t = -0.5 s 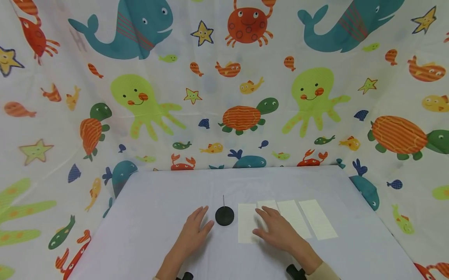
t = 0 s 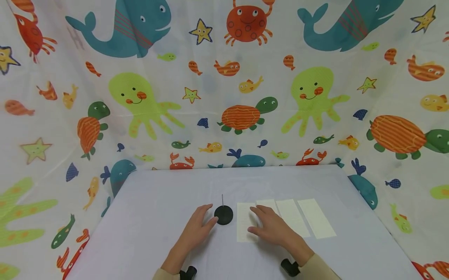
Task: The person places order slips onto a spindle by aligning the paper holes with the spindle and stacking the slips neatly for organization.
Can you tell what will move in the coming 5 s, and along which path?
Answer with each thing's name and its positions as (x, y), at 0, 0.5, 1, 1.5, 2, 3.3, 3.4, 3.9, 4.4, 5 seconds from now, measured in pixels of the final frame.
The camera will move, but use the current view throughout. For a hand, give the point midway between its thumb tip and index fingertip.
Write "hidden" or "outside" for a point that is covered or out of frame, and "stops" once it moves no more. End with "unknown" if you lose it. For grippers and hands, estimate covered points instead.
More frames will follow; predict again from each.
right hand: (246, 221) (244, 221) (246, 223) (246, 224) (245, 225) (245, 225) (245, 225) (245, 221) (246, 219) (244, 212)

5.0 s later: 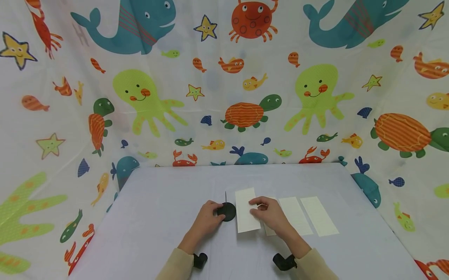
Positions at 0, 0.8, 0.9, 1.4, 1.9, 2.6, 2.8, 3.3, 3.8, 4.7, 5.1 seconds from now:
white paper order slip: (247, 210) (243, 204) (242, 204) (238, 203) (235, 205) (233, 207) (234, 207) (233, 207) (233, 206) (233, 222) (233, 225)
left hand: (219, 212) (217, 203) (216, 199) (217, 188) (221, 186) (219, 187) (220, 187) (220, 188) (219, 189) (220, 205) (220, 207)
right hand: (246, 208) (242, 202) (242, 202) (238, 201) (235, 203) (234, 205) (234, 205) (233, 207) (232, 207) (234, 225) (236, 229)

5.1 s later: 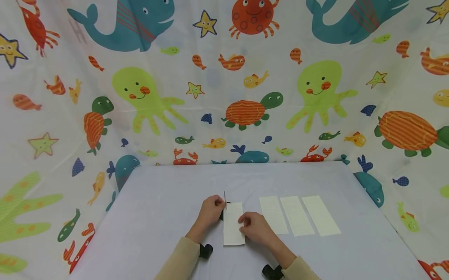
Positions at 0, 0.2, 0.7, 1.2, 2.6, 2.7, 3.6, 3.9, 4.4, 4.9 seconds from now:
right hand: (236, 228) (236, 228) (236, 228) (240, 231) (268, 221) (269, 219) (269, 216) (268, 217) stops

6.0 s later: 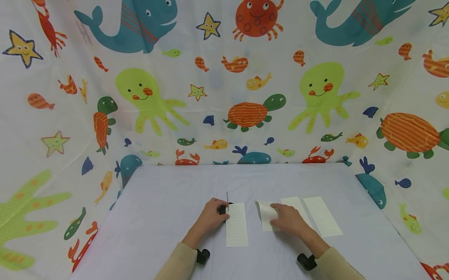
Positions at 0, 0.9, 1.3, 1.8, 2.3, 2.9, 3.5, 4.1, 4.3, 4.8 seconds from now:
white paper order slip: (267, 213) (265, 212) (263, 213) (261, 212) (257, 210) (253, 206) (248, 202) (244, 198) (240, 199) (238, 200)
left hand: (224, 212) (225, 213) (225, 213) (224, 213) (224, 213) (221, 206) (216, 195) (218, 185) stops
right hand: (268, 215) (264, 213) (261, 214) (258, 213) (255, 210) (250, 206) (245, 203) (241, 200) (239, 200) (235, 201)

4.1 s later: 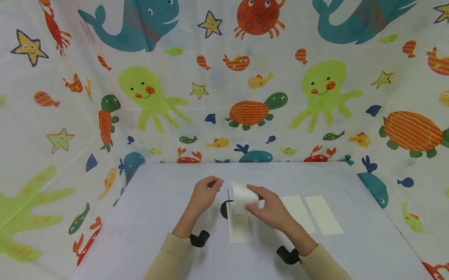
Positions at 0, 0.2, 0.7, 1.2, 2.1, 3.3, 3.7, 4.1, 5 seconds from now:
white paper order slip: (244, 195) (241, 195) (238, 197) (236, 199) (236, 202) (237, 204) stops
right hand: (242, 197) (239, 197) (235, 198) (235, 200) (240, 209) stops

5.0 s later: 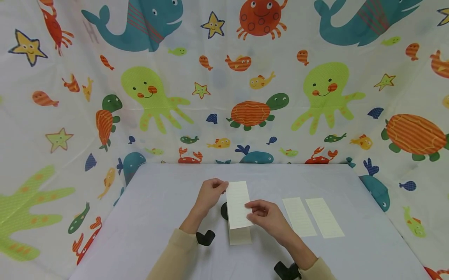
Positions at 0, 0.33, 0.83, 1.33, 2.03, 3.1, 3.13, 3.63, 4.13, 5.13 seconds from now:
white paper order slip: (239, 205) (239, 205) (239, 205) (239, 205) (238, 211) (237, 219) stops
left hand: (224, 185) (225, 185) (225, 186) (225, 186) (223, 193) (224, 202) (224, 202) (223, 203) (224, 209) (226, 210)
right hand: (242, 211) (243, 212) (243, 213) (241, 214) (241, 219) (239, 227) (239, 228) (239, 229) stops

